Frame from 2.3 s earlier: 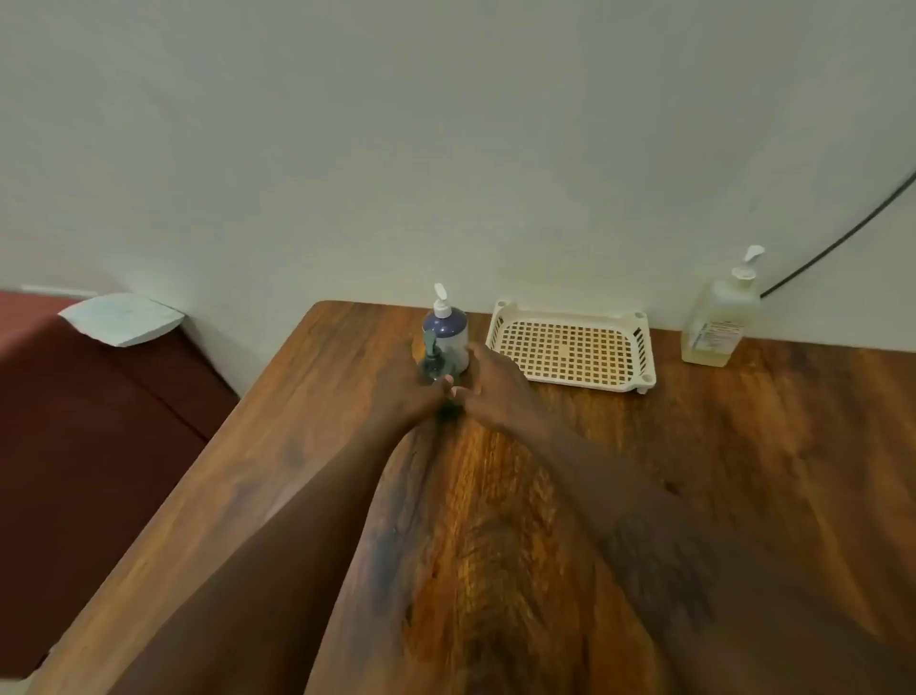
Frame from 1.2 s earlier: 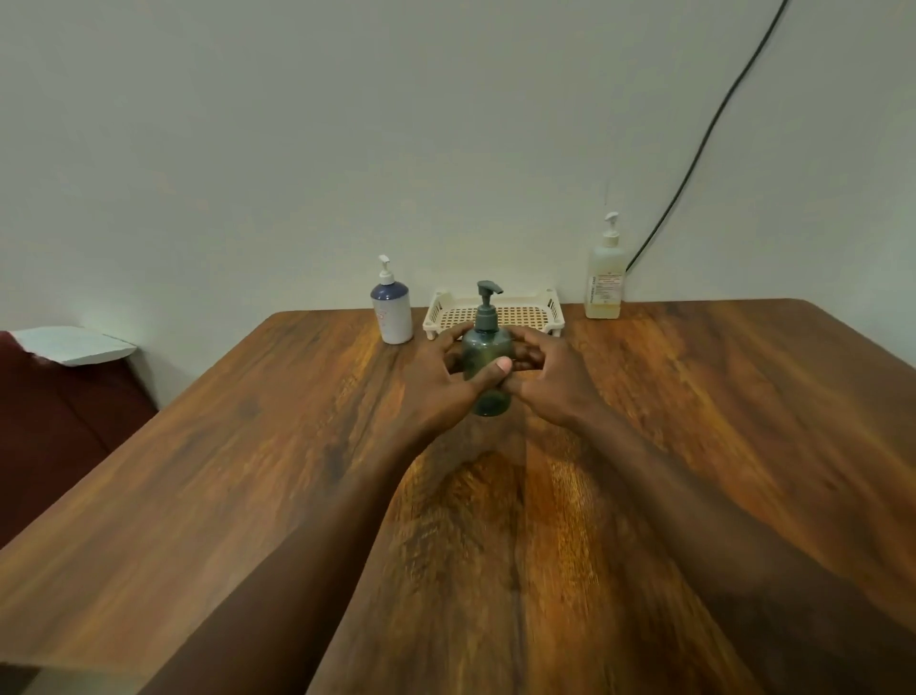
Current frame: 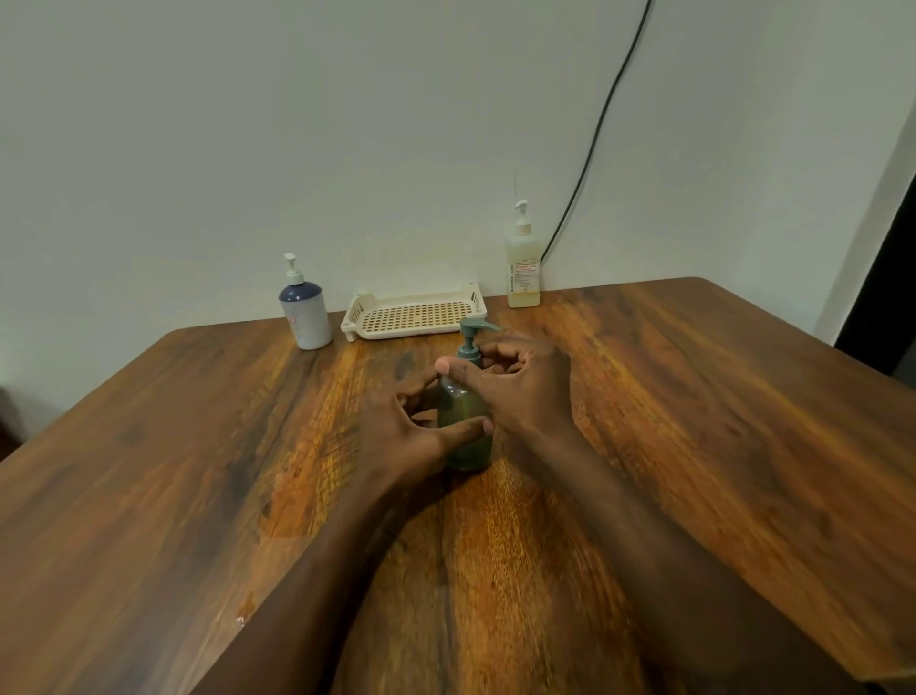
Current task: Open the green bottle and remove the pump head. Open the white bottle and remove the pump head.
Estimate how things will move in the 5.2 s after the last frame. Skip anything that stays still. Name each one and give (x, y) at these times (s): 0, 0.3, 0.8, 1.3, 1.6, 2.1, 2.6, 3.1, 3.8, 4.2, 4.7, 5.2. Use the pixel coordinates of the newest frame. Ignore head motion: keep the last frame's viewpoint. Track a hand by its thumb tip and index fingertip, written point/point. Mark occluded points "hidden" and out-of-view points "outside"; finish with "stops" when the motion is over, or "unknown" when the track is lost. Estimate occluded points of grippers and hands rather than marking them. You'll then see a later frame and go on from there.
green bottle: (465, 426) (455, 431) (449, 424) (452, 426) (452, 428) (450, 425) (447, 431) (423, 420) (356, 444) (342, 454) stops
green pump head with yellow tube: (469, 345) (460, 348) (447, 350) (455, 352) (455, 354) (452, 351) (457, 357) (466, 328) (442, 344) (419, 475) (426, 481) (416, 478)
left hand: (486, 427)/(447, 359) (477, 430)/(441, 358) (471, 427)/(432, 361) (474, 433)/(438, 358) (471, 428)/(442, 364) (466, 432)/(437, 361) (464, 435)/(443, 369) (435, 429)/(415, 365) (358, 458)/(330, 400) (344, 470)/(320, 393) (340, 456)/(314, 390) (334, 384)/(300, 325)
right hand: (447, 358)/(467, 353) (445, 365)/(446, 354) (454, 363)/(451, 348) (457, 368)/(458, 333) (436, 373)/(461, 341) (457, 363)/(450, 341) (435, 377)/(459, 344) (474, 342)/(467, 303) (445, 368)/(440, 328) (434, 473)/(409, 460) (446, 472)/(413, 462) (432, 444)/(420, 415)

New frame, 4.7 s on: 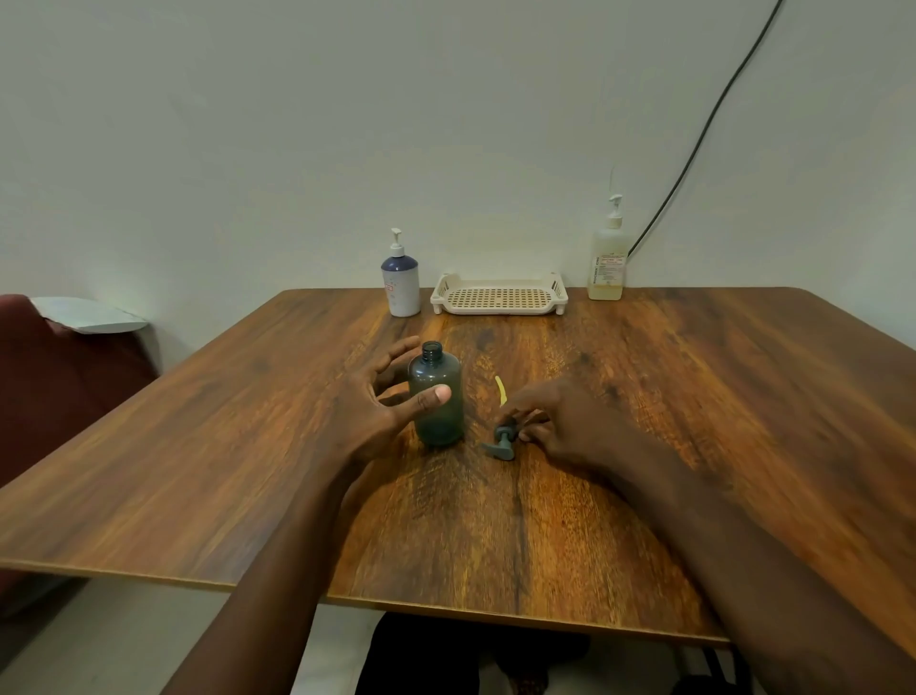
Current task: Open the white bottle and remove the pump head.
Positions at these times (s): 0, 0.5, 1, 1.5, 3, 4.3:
white translucent square bottle: (608, 265) (608, 265) (608, 265) (608, 265) (617, 316) (573, 384)
white pump head with tube: (614, 214) (614, 214) (614, 214) (614, 214) (615, 234) (579, 296)
left hand: (446, 390)/(422, 338) (452, 326)/(422, 279) (576, 235)/(545, 192) (616, 229)/(586, 210) (629, 336)/(607, 276) (589, 386)/(555, 331)
right hand: (524, 428)/(496, 414) (517, 398)/(509, 372) (575, 301)/(598, 254) (619, 240)/(642, 225) (611, 302)/(625, 261) (563, 311)/(570, 293)

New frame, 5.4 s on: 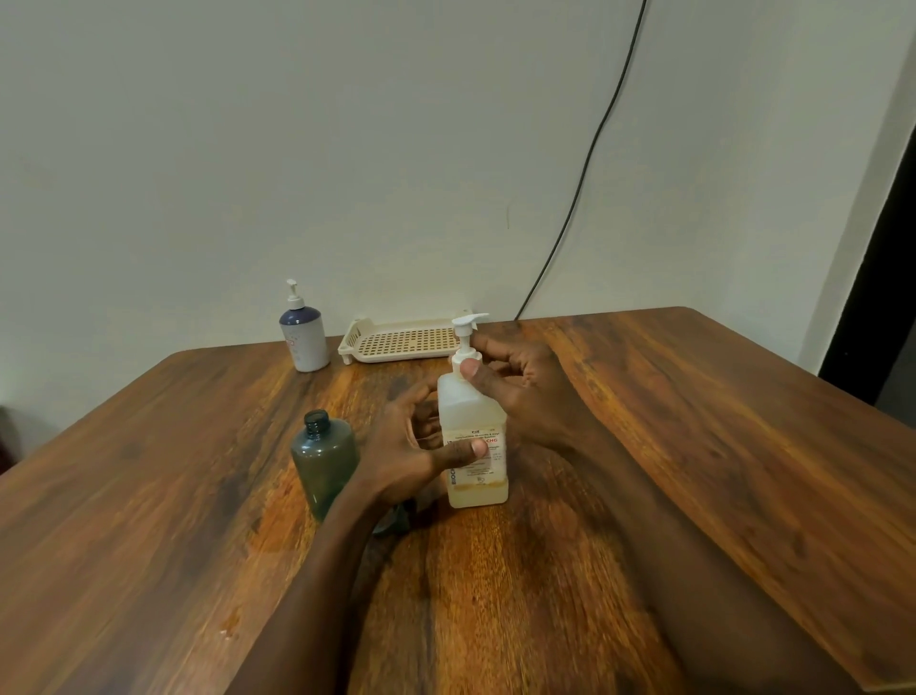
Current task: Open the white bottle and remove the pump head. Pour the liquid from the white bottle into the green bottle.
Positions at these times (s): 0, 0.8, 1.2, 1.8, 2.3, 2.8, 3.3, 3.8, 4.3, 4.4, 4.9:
white pump head with tube: (465, 347) (467, 352) (465, 348) (466, 347) (472, 331) (532, 251) (559, 323) (544, 480) (536, 488) stops
left hand: (477, 448)/(456, 383) (491, 436)/(457, 372) (491, 433)/(454, 365) (491, 434)/(455, 367) (489, 434)/(451, 368) (491, 436)/(452, 365) (490, 438)/(447, 365) (492, 440)/(449, 363) (463, 411)/(407, 351) (452, 404)/(398, 353) (362, 424)/(272, 374)
right hand: (467, 359)/(462, 340) (441, 385)/(464, 348) (467, 363)/(469, 312) (471, 366)/(468, 315) (466, 346)/(474, 317) (530, 260)/(529, 228) (554, 353)/(552, 313) (550, 469)/(524, 476) (519, 393)/(503, 365) (509, 385)/(500, 347) (438, 447)/(472, 344)

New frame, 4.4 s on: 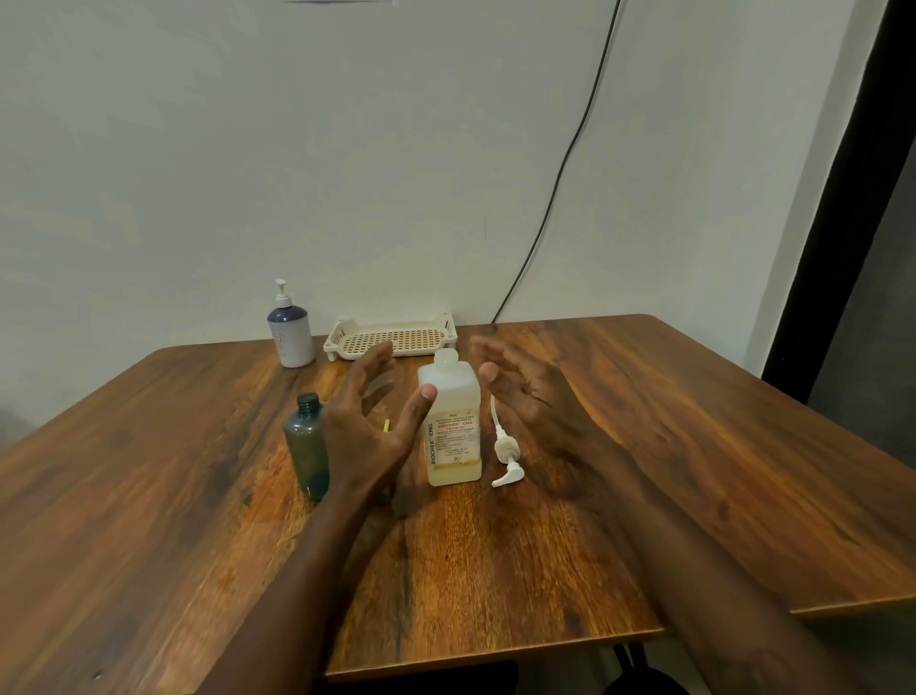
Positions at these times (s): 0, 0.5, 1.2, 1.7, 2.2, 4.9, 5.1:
green bottle: (309, 449) (309, 449) (317, 428) (362, 376) (371, 381) (419, 416) (419, 416)
white translucent square bottle: (451, 421) (450, 420) (447, 421) (449, 358) (442, 357) hidden (476, 364)
left hand: (429, 386)/(384, 342) (350, 403)/(270, 358) (368, 418)/(302, 380) (400, 381)/(343, 336) (409, 388)/(358, 342) (446, 423)/(406, 374) (446, 424)/(406, 373)
right hand: (479, 370)/(473, 339) (417, 425)/(449, 338) (417, 423)/(453, 355) (416, 373)/(462, 311) (415, 375)/(453, 312) unknown

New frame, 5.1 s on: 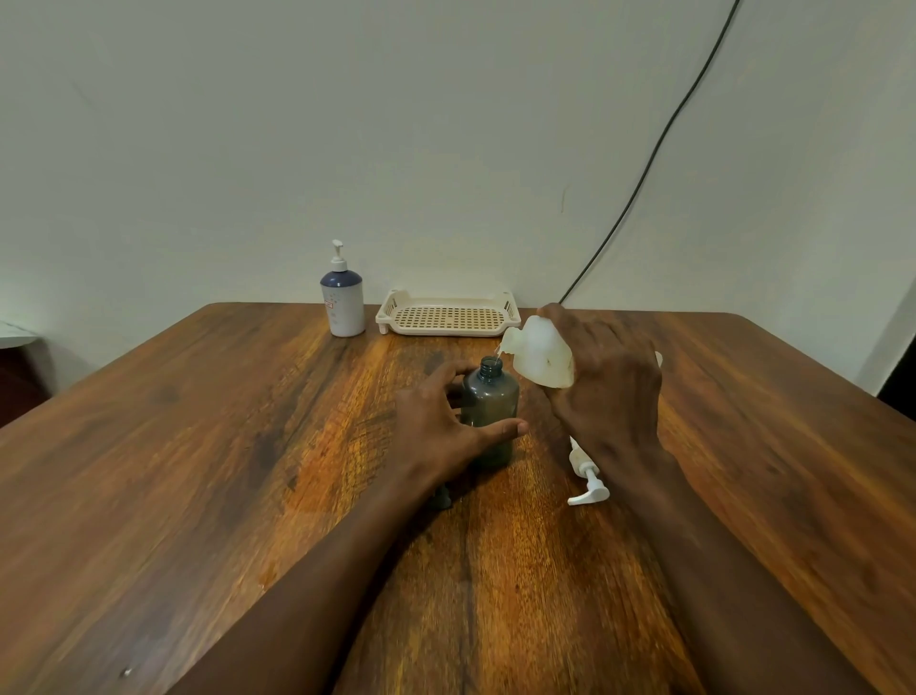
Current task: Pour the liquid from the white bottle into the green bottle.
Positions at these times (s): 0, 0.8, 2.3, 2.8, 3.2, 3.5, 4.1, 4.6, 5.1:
right hand: (547, 383)/(561, 311) (545, 380)/(561, 306) (556, 393)/(558, 338) (551, 379)/(563, 302) stops

